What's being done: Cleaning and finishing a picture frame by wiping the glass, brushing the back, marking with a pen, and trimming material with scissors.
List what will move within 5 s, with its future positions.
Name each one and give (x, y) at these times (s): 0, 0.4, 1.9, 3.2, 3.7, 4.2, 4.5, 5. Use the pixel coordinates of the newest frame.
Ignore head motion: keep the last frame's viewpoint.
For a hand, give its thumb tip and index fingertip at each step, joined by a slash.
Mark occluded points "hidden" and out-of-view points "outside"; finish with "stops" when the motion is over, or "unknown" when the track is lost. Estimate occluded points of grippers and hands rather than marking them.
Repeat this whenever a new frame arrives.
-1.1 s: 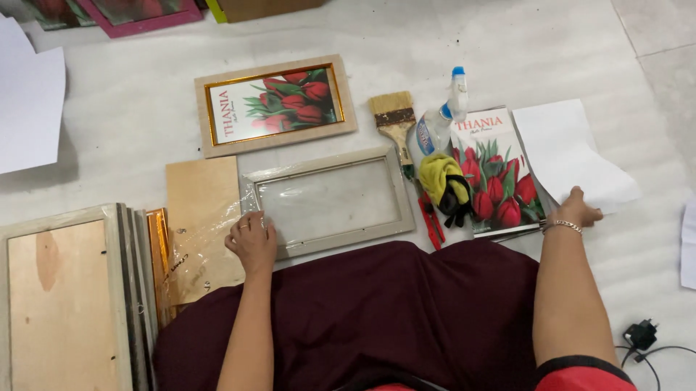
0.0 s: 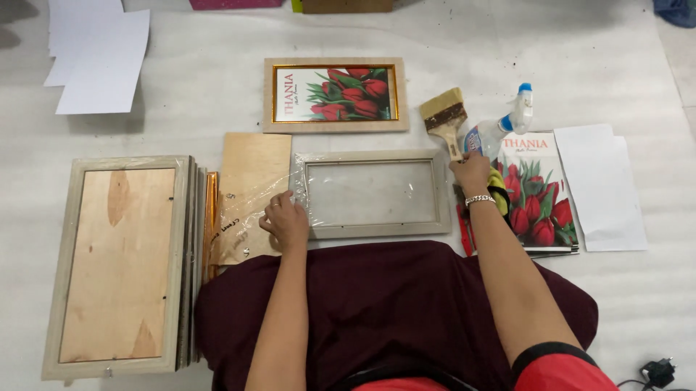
wide paintbrush with wooden handle: (448, 126) (461, 165) (404, 169) (338, 151) (326, 141) (310, 156) (337, 172) (453, 161)
right hand: (453, 164)/(462, 159) (469, 146)/(481, 139) (398, 172)/(403, 164) (335, 165)/(343, 159) (323, 152)/(335, 150) (319, 165)/(316, 152) (349, 177)/(342, 167) (464, 176)/(463, 166)

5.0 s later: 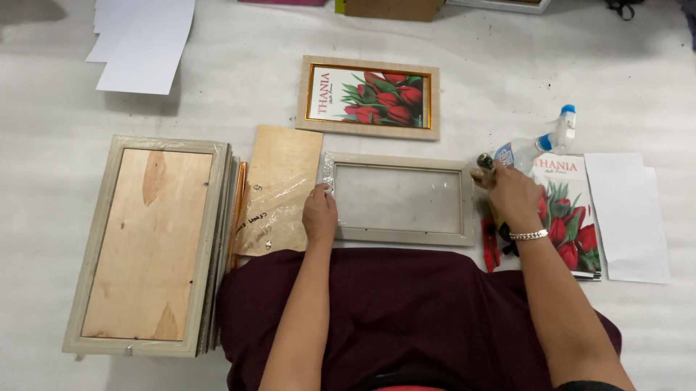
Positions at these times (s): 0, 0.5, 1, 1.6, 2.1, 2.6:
wide paintbrush with wooden handle: (483, 171) (475, 152) (435, 206) (361, 197) (358, 161) (393, 159)
right hand: (491, 186)/(491, 177) (475, 164)/(480, 155) (436, 212)/(440, 202) (354, 206)/(366, 198) (361, 168)/(366, 162) (390, 168)/(400, 162)

